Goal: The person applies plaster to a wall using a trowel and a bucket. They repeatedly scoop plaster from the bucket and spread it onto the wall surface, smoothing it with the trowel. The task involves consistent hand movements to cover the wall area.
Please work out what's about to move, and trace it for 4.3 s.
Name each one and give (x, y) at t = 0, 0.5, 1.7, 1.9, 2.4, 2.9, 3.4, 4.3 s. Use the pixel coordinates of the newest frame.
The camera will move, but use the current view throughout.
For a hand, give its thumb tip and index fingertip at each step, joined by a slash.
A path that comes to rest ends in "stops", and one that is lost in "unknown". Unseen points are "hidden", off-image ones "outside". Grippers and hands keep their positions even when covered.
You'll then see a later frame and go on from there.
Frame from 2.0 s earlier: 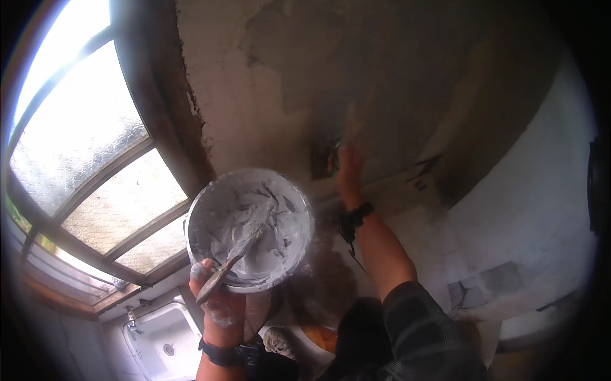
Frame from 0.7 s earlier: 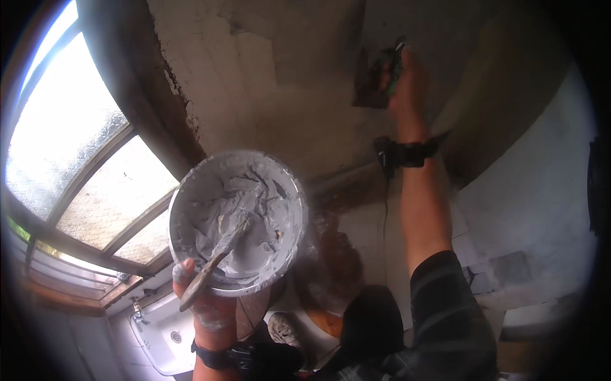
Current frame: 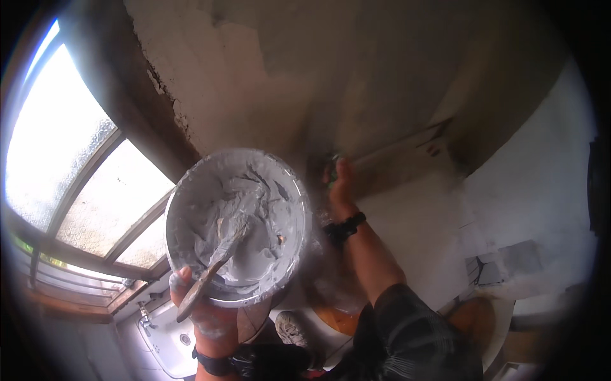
green-handled plastering trowel: (327, 167) (346, 147) (380, 114) (339, 143) (337, 150) (327, 173) (321, 172) (315, 133)
wooden-handled putty knife: (219, 257) (216, 259) (217, 259) (211, 260) (214, 261) (214, 267) stops
left hand: (181, 283)/(191, 261) (175, 286)/(187, 266) (178, 293)/(187, 271) (181, 297)/(180, 271) (184, 321)/(178, 276) (188, 299)/(178, 274) (176, 305)/(178, 263) (182, 302)/(190, 258)
right hand: (345, 155)/(336, 161) (359, 143)/(349, 149) (397, 114)/(386, 117) (361, 134)/(350, 139) (350, 145)/(339, 151) (340, 166)/(331, 171) (338, 167)/(329, 172) (319, 139)/(313, 134)

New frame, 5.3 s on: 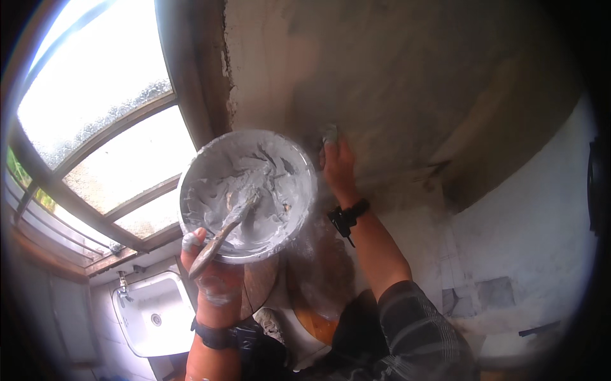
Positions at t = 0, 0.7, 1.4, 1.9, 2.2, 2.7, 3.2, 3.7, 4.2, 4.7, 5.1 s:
green-handled plastering trowel: (326, 136) (318, 117) (318, 121) (341, 97) (337, 155) (321, 141) (363, 35) (335, 90) outside outside (364, 0)
left hand: (195, 282)/(199, 229) (194, 277)/(197, 226) (195, 273)/(198, 222) (200, 285)/(197, 225) (199, 285)/(195, 228) (189, 255)/(206, 220) (188, 265)/(205, 216) (187, 239)/(211, 212) (194, 230)/(218, 208) (201, 228)/(220, 204) (201, 229)/(221, 207)
right hand: (330, 144)/(325, 143) (321, 123)/(321, 113) (321, 130)/(324, 118) (348, 102)/(342, 101) (344, 155)/(343, 146) (325, 150)/(325, 143) (378, 33)/(365, 28) (347, 86)/(342, 80) outside outside outside/(369, 2)

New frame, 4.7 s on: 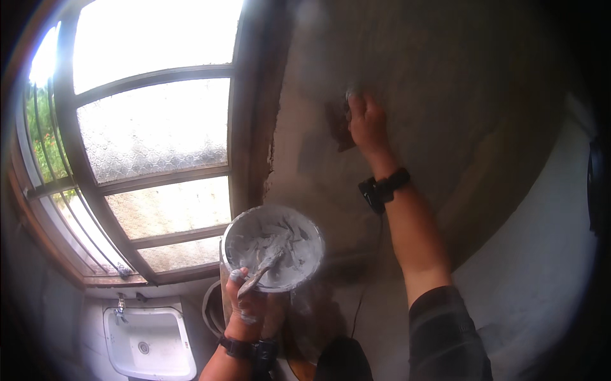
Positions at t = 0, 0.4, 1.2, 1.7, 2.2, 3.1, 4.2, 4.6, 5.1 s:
white plaster bucket: (272, 249) (271, 250) (274, 249) (275, 248) (276, 248) (268, 248) (282, 247) stops
green-handled plastering trowel: (347, 107) (369, 112) (366, 118) (365, 128) (374, 146) (329, 223) (332, 198) (355, 145) (355, 137)
left hand: (240, 269)/(253, 253) (241, 269)/(255, 255) (240, 270)/(253, 255) (243, 269)/(257, 253) (244, 266)/(260, 252) (242, 276)/(253, 252) (247, 267)/(265, 258) (254, 269)/(264, 260) (255, 272)/(260, 262)
right hand: (354, 97)/(352, 105) (378, 109)/(372, 112) (371, 109)/(367, 108) (372, 128)/(372, 123) (380, 146)/(379, 141) (348, 244)/(325, 240) (340, 218)/(321, 208) (362, 145)/(358, 133) (363, 140)/(360, 129)

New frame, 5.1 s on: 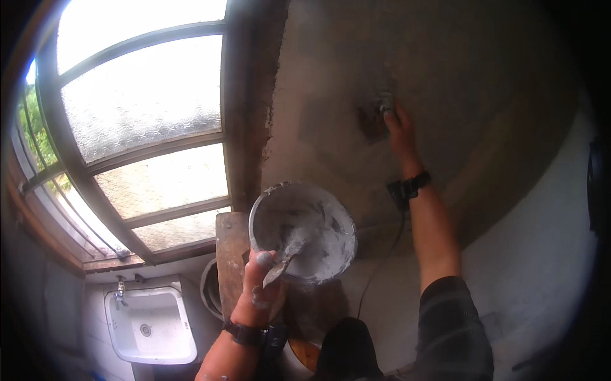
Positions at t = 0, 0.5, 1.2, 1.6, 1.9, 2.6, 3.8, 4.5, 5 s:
white plaster bucket: (303, 232) (301, 233) (290, 230) (278, 226) (276, 228) (277, 227) (281, 226) (282, 226) (275, 223)
green-handled plastering trowel: (379, 108) (384, 121) (363, 152) (349, 143) (365, 126) (370, 130) (386, 95) (398, 50) (365, 47)
wooden-handled putty knife: (286, 259) (285, 260) (275, 257) (265, 256) (263, 257) (264, 255) stops
left hand: (267, 260)/(272, 247) (261, 278)/(267, 249) (245, 259)/(265, 246) (239, 254)/(254, 238) (238, 261)/(253, 239) (238, 258)/(253, 235) (238, 255)/(254, 235) (246, 252)/(259, 233) (241, 253)/(256, 233)
right hand: (389, 111)/(385, 99) (392, 127)/(390, 116) (372, 151)/(367, 138) (356, 151)/(354, 136) (371, 133)/(368, 116) (377, 135)/(373, 124) (398, 94)/(391, 94) (412, 53)/(401, 52) (374, 51)/(369, 41)

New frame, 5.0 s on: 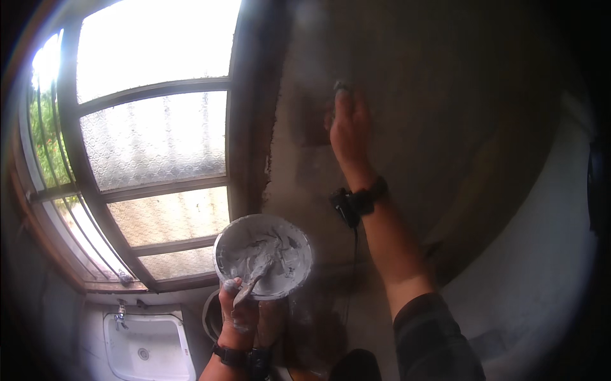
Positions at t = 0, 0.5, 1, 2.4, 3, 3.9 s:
green-handled plastering trowel: (328, 98) (302, 114) (322, 65) (318, 108) (319, 145) (331, 234)
right hand: (336, 100)/(333, 92) (311, 103)/(326, 81) (329, 61)/(339, 45) (324, 110)/(333, 88) (320, 151)/(326, 128) (348, 252)/(325, 254)

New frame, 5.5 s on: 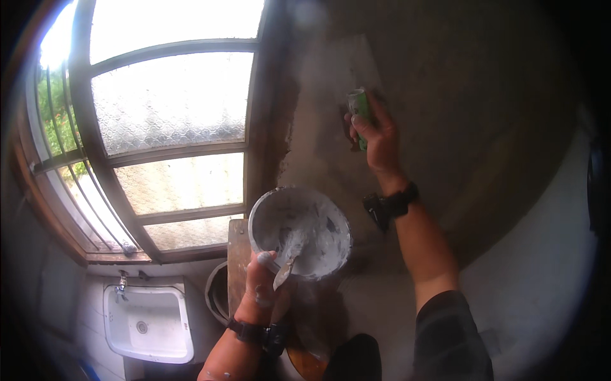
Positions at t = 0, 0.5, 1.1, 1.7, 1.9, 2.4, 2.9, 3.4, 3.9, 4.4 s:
white plaster bucket: (300, 232) (298, 233) (285, 230) stops
green-handled plastering trowel: (355, 100) (354, 96) (352, 99) (357, 101) (356, 84) (347, 97) (346, 101) (366, 100) (367, 96) (360, 105)
left hand: (260, 272)/(282, 242) (259, 264)/(280, 245) (255, 250)/(269, 235) stops
right hand: (356, 120)/(358, 95) (362, 101)/(357, 86) (364, 106)/(357, 96) (368, 98)/(361, 91) (368, 88)/(360, 80) (357, 96)/(350, 86) (355, 104)/(348, 91) (377, 101)/(369, 91) (377, 97)/(368, 89) (370, 108)/(362, 101)

